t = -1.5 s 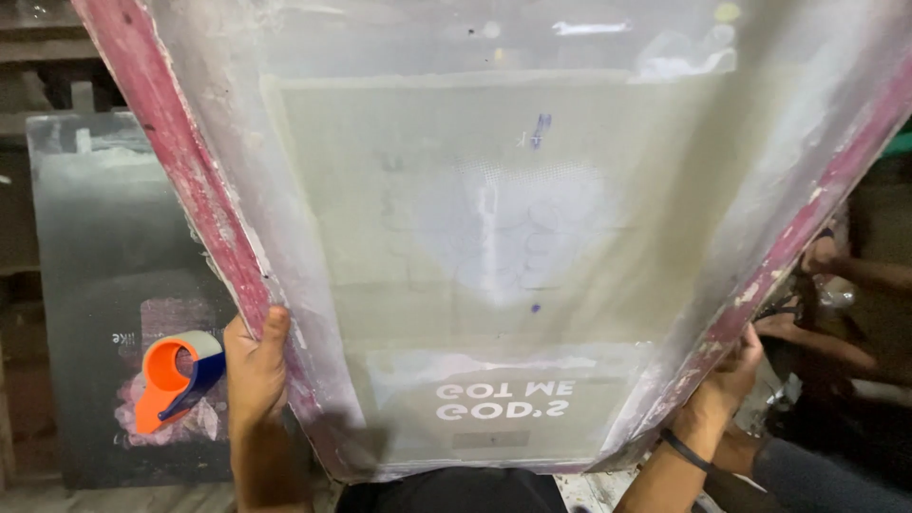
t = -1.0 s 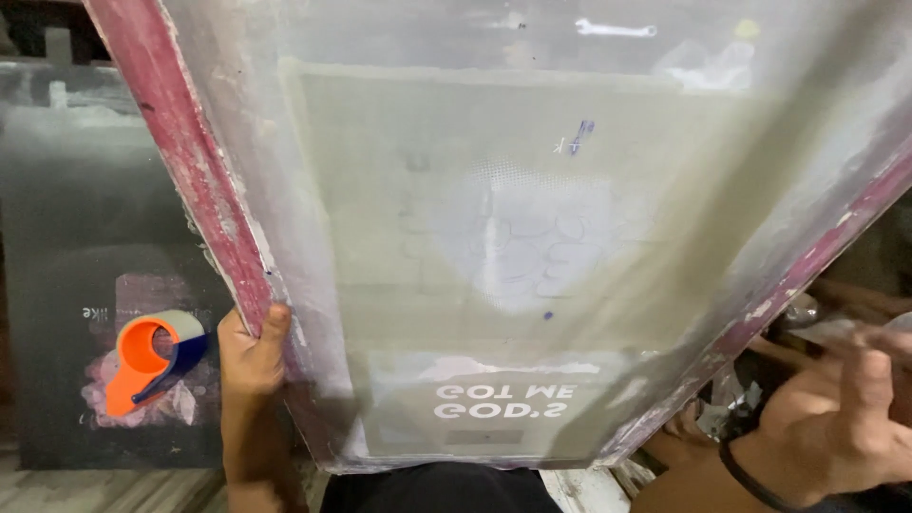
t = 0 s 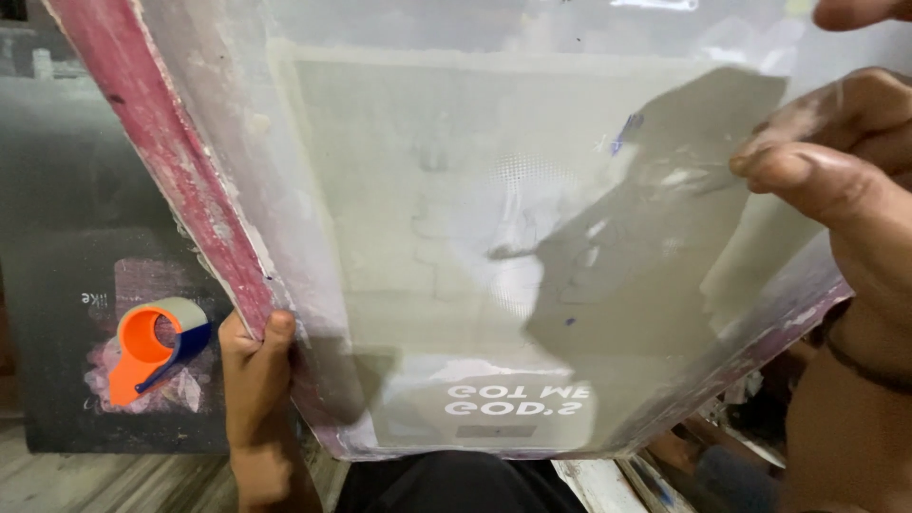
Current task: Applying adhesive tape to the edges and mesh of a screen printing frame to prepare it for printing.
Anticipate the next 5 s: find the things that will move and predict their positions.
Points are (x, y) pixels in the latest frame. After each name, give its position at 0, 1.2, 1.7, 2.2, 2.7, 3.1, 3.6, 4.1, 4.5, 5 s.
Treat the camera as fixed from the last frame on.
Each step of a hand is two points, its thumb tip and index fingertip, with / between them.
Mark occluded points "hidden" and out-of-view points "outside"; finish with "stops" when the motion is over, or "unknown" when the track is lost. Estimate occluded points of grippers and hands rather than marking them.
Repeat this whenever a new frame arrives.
strip of clear adhesive tape: (805, 114) (725, 82) (721, 84) (716, 86) (719, 88) (715, 87) (713, 81) (678, 87) (667, 82) (678, 85)
right hand: (752, 140)/(826, 21) (661, 113)/(736, 28) (657, 109)/(734, 26) (647, 108)/(717, 42) (650, 111)/(702, 71) (644, 114)/(725, 46) (705, 69)/(725, 35) (601, 139)/(756, 21) (580, 140)/(728, 17) (600, 130)/(816, 37)

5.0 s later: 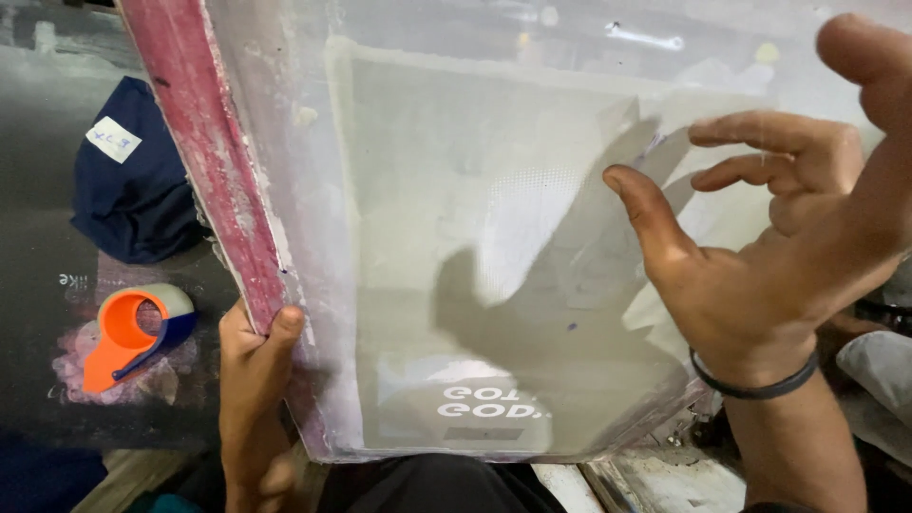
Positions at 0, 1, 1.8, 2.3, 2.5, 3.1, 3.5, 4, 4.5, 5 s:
strip of clear adhesive tape: (705, 114) (708, 137) (720, 114) (717, 109) (717, 110) (705, 113) (709, 108) (717, 107) (707, 110) (708, 111)
left hand: (294, 305)/(279, 327) (289, 299)/(291, 301) (289, 303)/(276, 326) (291, 301)/(283, 324) (291, 300)/(288, 318) (291, 303)/(288, 316) (291, 304)/(284, 322) (295, 301)/(297, 308) (293, 303)/(303, 289) (294, 306)/(299, 292)
right hand: (621, 148)/(844, 85) (674, 180)/(823, 88) (665, 134)/(780, 81) (664, 132)/(744, 244) (661, 131)/(711, 131) (621, 145)/(771, 75) (627, 135)/(790, 67) (657, 135)/(779, 74) (626, 152)/(732, 99) (632, 151)/(724, 149)

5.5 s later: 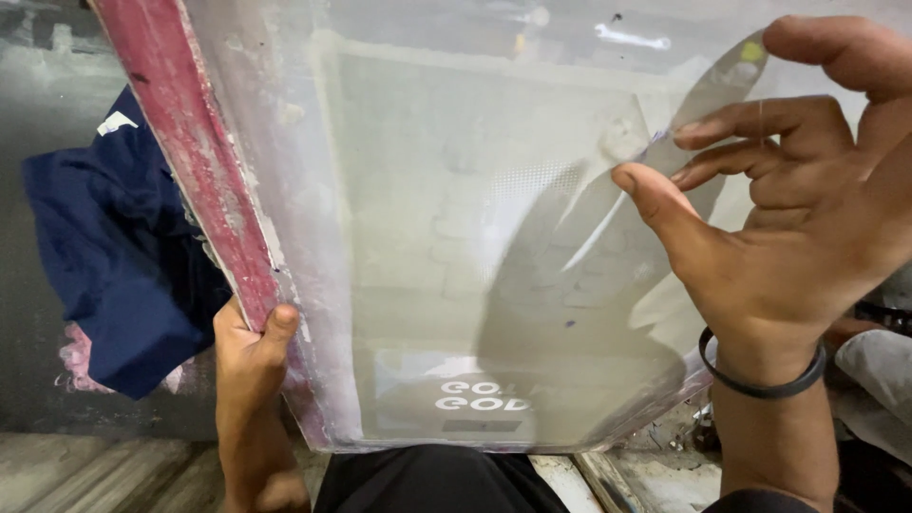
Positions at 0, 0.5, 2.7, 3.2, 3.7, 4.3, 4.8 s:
pink-edged screen printing frame: (530, 217) (530, 216) hidden hidden (496, 205) (517, 214) (478, 185)
strip of clear adhesive tape: (705, 108) (699, 120) (739, 377) (679, 377) hidden hidden (606, 407)
right hand: (615, 150)/(817, 52) (601, 155)/(844, 100) (718, 378)/(749, 387) (674, 423)/(695, 420) (648, 417)/(703, 387) (603, 421)/(619, 408) (595, 448)/(611, 448)

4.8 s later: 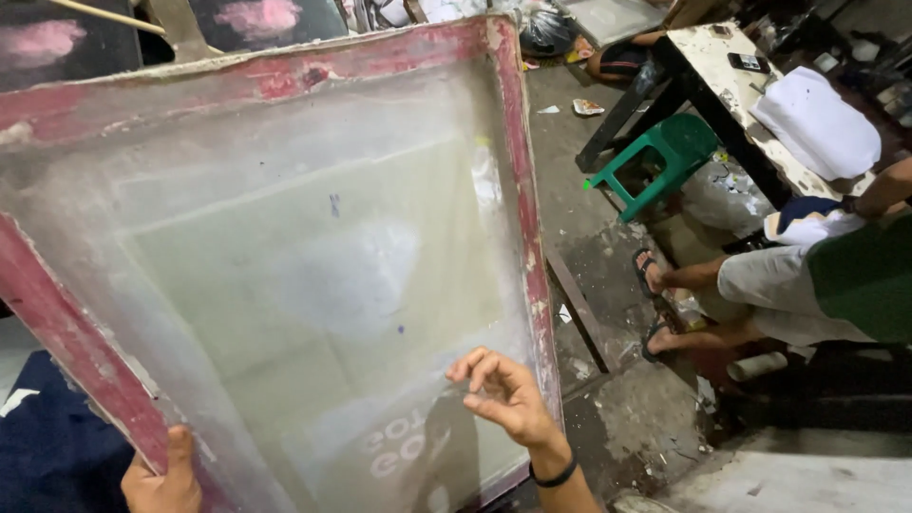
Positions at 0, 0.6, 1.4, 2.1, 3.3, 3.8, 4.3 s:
pink-edged screen printing frame: (342, 299) (359, 303) (350, 298) (359, 297) (373, 286) (366, 280) (368, 281)
strip of clear adhesive tape: (453, 368) (420, 339) (471, 298) (415, 312) (374, 245) (361, 248) (404, 217)
left hand: (180, 427)/(181, 434) (194, 416)/(202, 431) (194, 421)/(191, 409) (196, 413)/(198, 429) (199, 423)/(209, 415) (198, 426)/(204, 412) (199, 428)/(207, 424)
right hand: (464, 400)/(474, 393) (428, 348)/(435, 336) (471, 313)/(480, 306) (423, 321)/(423, 311) (393, 245)/(384, 241) (371, 236)/(358, 227) (402, 205)/(397, 203)

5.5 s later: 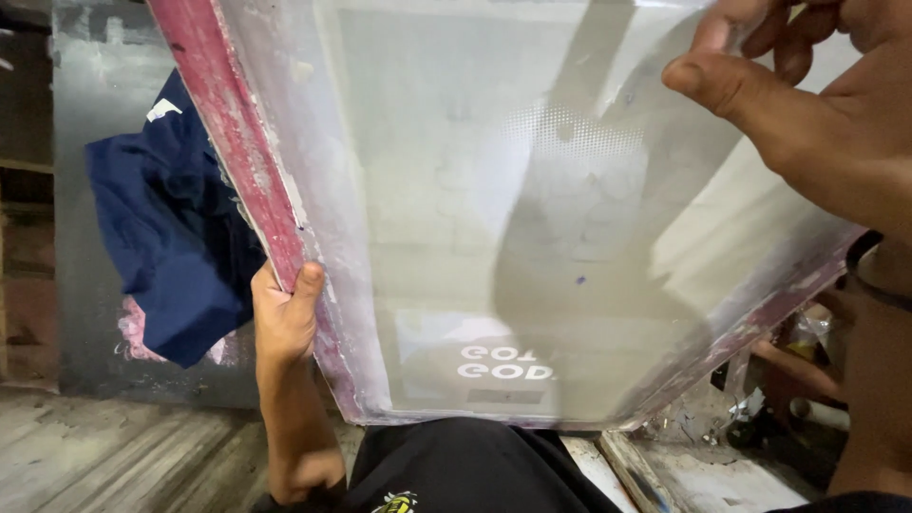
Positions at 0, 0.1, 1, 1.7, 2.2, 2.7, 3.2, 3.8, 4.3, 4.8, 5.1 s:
pink-edged screen printing frame: (539, 182) (540, 180) (546, 177) (544, 182) (547, 178) (553, 175) (556, 171) (558, 170) (544, 186) (550, 174) (552, 154)
strip of clear adhesive tape: (684, 40) (683, 35) (673, 26) (661, 42) (655, 50) (654, 53) (680, 49) hidden hidden hidden hidden
left hand: (315, 263)/(301, 282) (314, 264)/(318, 260) (317, 262)/(325, 246) (316, 263)/(323, 259) (317, 264)/(325, 245) (318, 264)/(325, 246) (318, 262)/(327, 245) (317, 262)/(323, 257) (314, 259)/(321, 248) (314, 252)/(322, 237) (318, 236)/(327, 232)
right hand: (678, 51)/(723, 63) (678, 48)/(721, 61) (676, 44)/(716, 57) (657, 64)/(717, 60) (602, 93)/(731, 40) (623, 100)/(785, 16) (715, 86)/outside (546, 213)/(611, 23) (519, 231)/(575, 49) (813, 309)/(911, 291) (666, 349)/(666, 340)

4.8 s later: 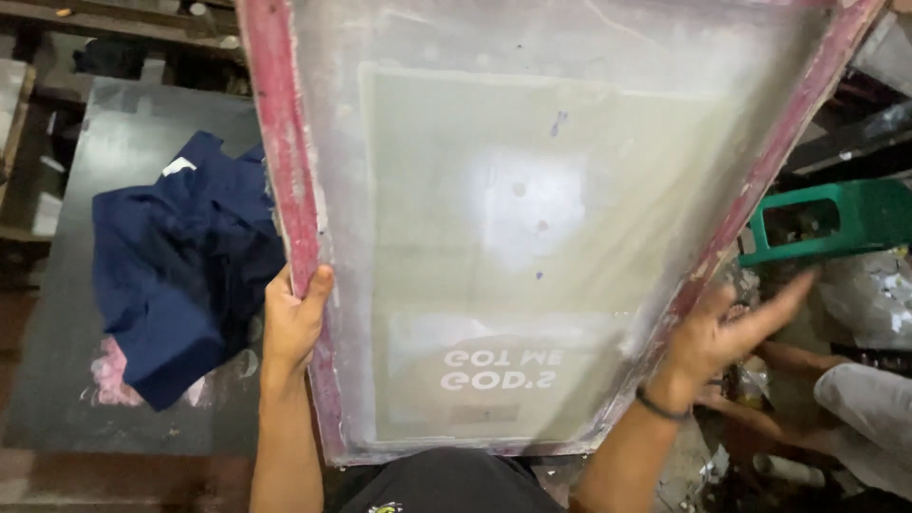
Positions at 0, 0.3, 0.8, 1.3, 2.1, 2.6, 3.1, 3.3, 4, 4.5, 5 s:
pink-edged screen printing frame: (516, 221) (517, 212) (512, 214) (703, 175) (505, 257) (479, 246) (497, 235) stops
navy blue shirt: (182, 264) (182, 264) (182, 264) (182, 264) (182, 264) (182, 264) (182, 264) (182, 264) (172, 210) (222, 194) (222, 194)
orange and blue tape dispenser: hidden hidden hidden hidden hidden hidden hidden hidden (157, 356) (150, 443) outside
left hand: (326, 268)/(329, 262) (334, 250)/(337, 252) (363, 222)/(361, 238) (501, 125)/(500, 123) (380, 213)/(372, 225) (373, 205)/(363, 214) (292, 318)/(286, 311) (228, 480)/(223, 473) outside outside outside
right hand: (718, 294)/(778, 276) (626, 372)/(626, 366) (622, 377)/(618, 390) (772, 420)/(746, 402) (628, 371)/(632, 381) (604, 326)/(606, 340) (397, 304)/(402, 296) (202, 393)/(173, 356) (156, 278)/(152, 255) (187, 447)/(167, 435) (407, 504)/(405, 472)

